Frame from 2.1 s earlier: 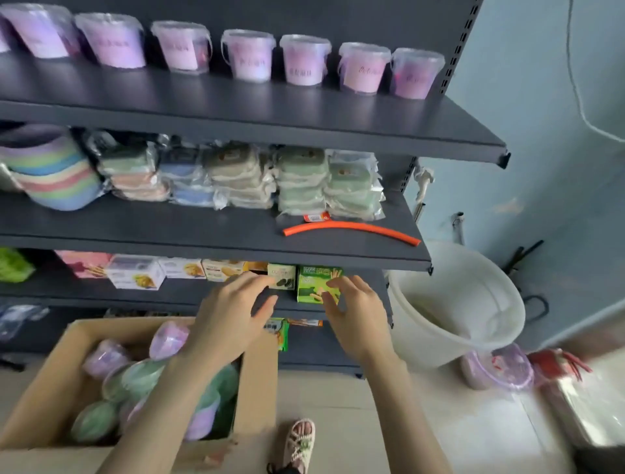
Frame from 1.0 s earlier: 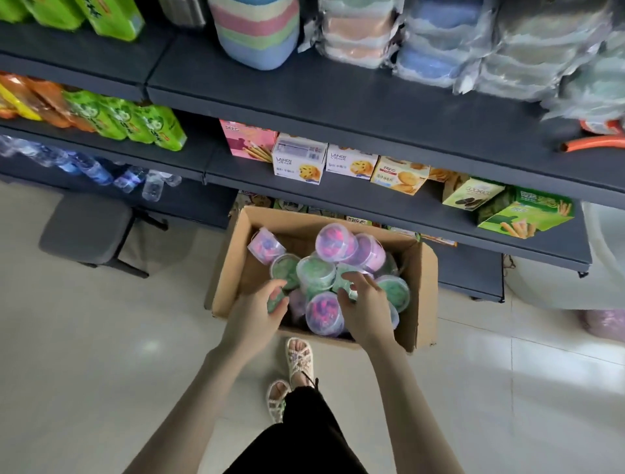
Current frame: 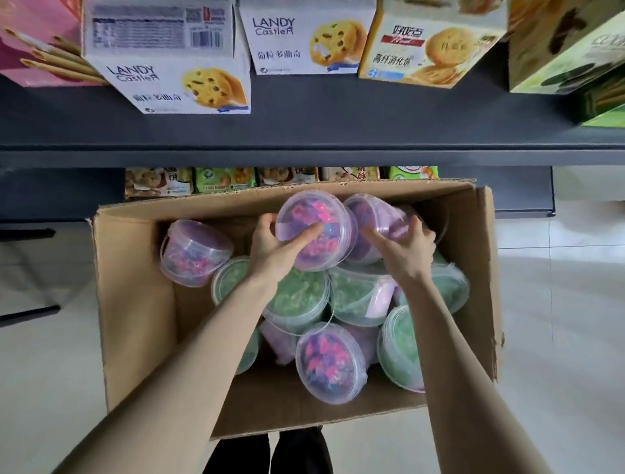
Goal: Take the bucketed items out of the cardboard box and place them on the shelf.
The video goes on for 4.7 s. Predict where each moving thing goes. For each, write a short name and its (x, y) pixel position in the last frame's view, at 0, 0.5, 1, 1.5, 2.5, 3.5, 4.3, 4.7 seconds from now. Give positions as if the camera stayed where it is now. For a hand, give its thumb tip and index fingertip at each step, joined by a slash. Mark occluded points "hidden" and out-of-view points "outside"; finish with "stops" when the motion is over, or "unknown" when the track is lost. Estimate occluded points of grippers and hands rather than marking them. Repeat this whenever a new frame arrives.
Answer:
clear bucket of pink and purple laundry pods: (315, 230) (243, 271) (237, 293) (224, 323) hidden hidden hidden hidden
clear bucket of pink and purple laundry pods: (374, 227) (338, 258) (322, 313) (321, 341) hidden hidden hidden hidden
left hand: (322, 224)/(291, 218) (238, 263)/(214, 265) (233, 286)/(220, 276) (226, 333)/(223, 288) unknown
right hand: (361, 223)/(396, 223) (317, 268)/(371, 226) (322, 289)/(345, 279) (344, 312)/(343, 287) unknown

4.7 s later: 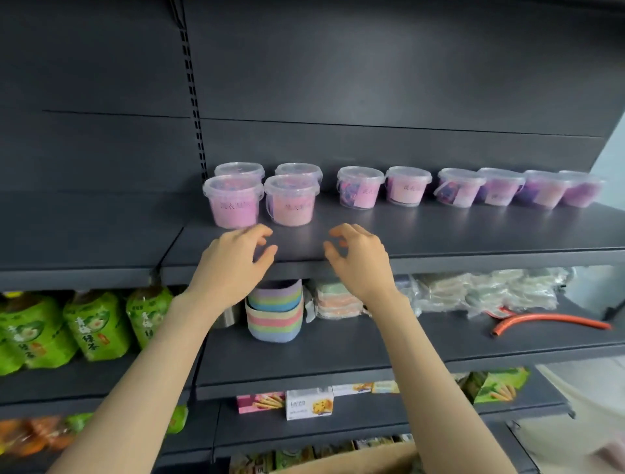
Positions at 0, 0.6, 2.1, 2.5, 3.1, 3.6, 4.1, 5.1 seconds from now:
clear bucket of pink and purple laundry pods: outside outside outside outside outside outside outside (530, 381)
left hand: (274, 244)/(271, 229) outside outside outside outside outside outside (604, 401)/(498, 359)
right hand: (328, 241)/(331, 232) outside outside outside outside outside outside outside/(624, 326)

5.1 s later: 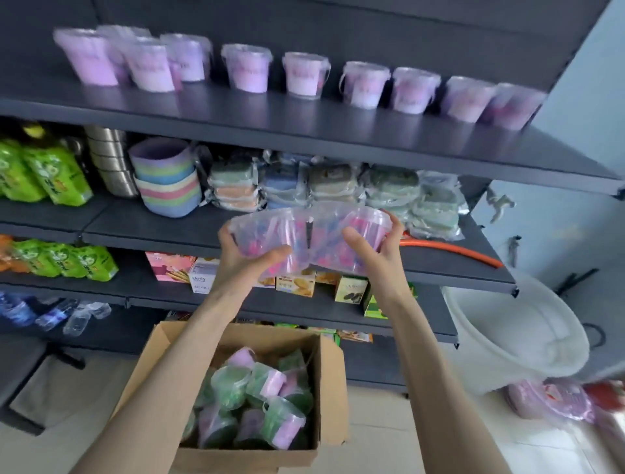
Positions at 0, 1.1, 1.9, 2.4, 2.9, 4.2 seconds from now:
clear bucket of pink and purple laundry pods: (349, 237) (302, 89) (289, 81) (286, 79) (282, 79) hidden
clear bucket of pink and purple laundry pods: (270, 240) (242, 80) (235, 78) (229, 79) (230, 77) hidden
left hand: (288, 250)/(247, 217) (262, 104)/(251, 61) (247, 91)/(215, 56) (234, 90)/(191, 52) (235, 90)/(193, 54) (183, 391)/(187, 378)
right hand: (345, 231)/(373, 207) (293, 108)/(323, 76) (275, 103)/(308, 70) (277, 99)/(315, 56) (279, 98)/(309, 58) (239, 383)/(241, 376)

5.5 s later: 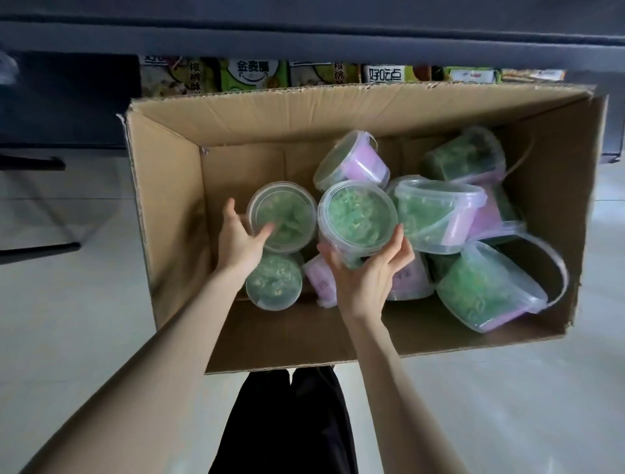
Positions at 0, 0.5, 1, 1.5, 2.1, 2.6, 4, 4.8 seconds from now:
clear bucket of green laundry pods: (283, 217) (265, 222) (267, 207) hidden hidden hidden hidden hidden
clear bucket of green laundry pods: (357, 219) (334, 232) (340, 229) outside hidden hidden hidden hidden
left hand: (275, 218)/(234, 198) (241, 201)/(235, 214) (242, 199)/(235, 206) unknown
right hand: (314, 249)/(395, 222) (323, 236)/(374, 204) (342, 231)/(367, 215) outside/(523, 269) unknown

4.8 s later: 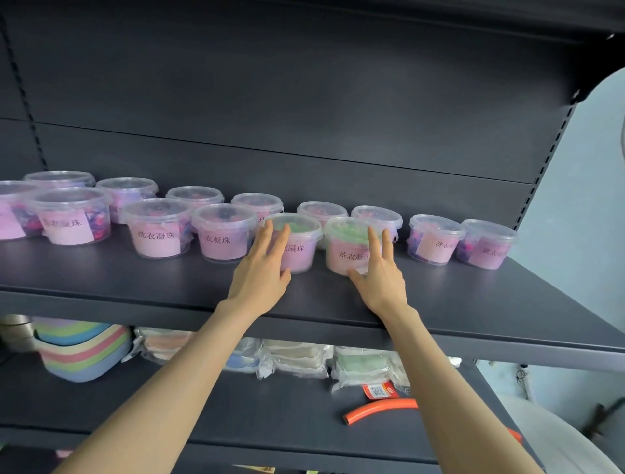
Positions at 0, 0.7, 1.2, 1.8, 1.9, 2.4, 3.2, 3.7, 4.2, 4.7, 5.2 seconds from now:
clear bucket of green laundry pods: outside outside outside outside outside outside outside outside outside (451, 444) (454, 279)
clear bucket of green laundry pods: outside outside outside outside outside outside outside outside outside (583, 447) (560, 285)
left hand: (285, 266)/(283, 224) outside/(161, 467) outside outside outside outside outside outside outside outside/(371, 343) (475, 288)/(415, 240)
right hand: (353, 270)/(369, 227) (245, 448)/(247, 432) outside outside outside outside outside outside outside (594, 461)/(570, 413) (561, 288)/(572, 290)

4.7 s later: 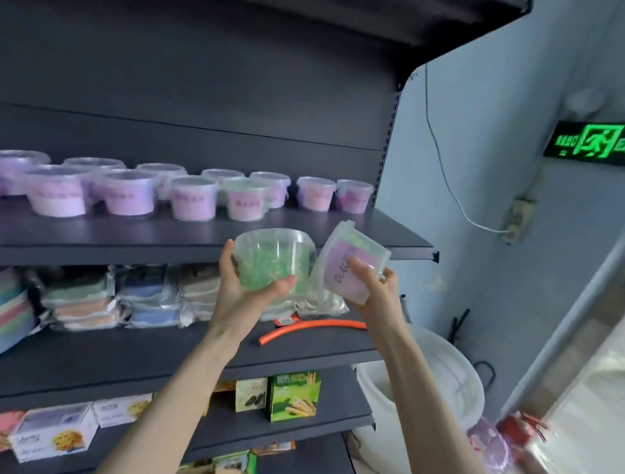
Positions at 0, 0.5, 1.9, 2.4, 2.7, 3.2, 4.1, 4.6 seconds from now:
clear bucket of green laundry pods: (274, 261) (308, 204) (315, 204) (321, 202) (317, 200) (319, 198) (320, 219) hidden
clear bucket of green laundry pods: (350, 262) (370, 201) (357, 203) (355, 202) (352, 202) (354, 201) (363, 221) hidden
left hand: (294, 282)/(240, 233) (326, 211)/(284, 182) (326, 213)/(315, 195) (319, 214)/(313, 195) (312, 213)/(307, 190) (310, 213)/(309, 184) (250, 427)/(250, 406) outside
right hand: (349, 263)/(362, 262) (369, 201)/(386, 209) (342, 211)/(363, 193) (341, 218)/(358, 194) (338, 219)/(360, 188) (340, 216)/(370, 186) (313, 402)/(309, 393) outside

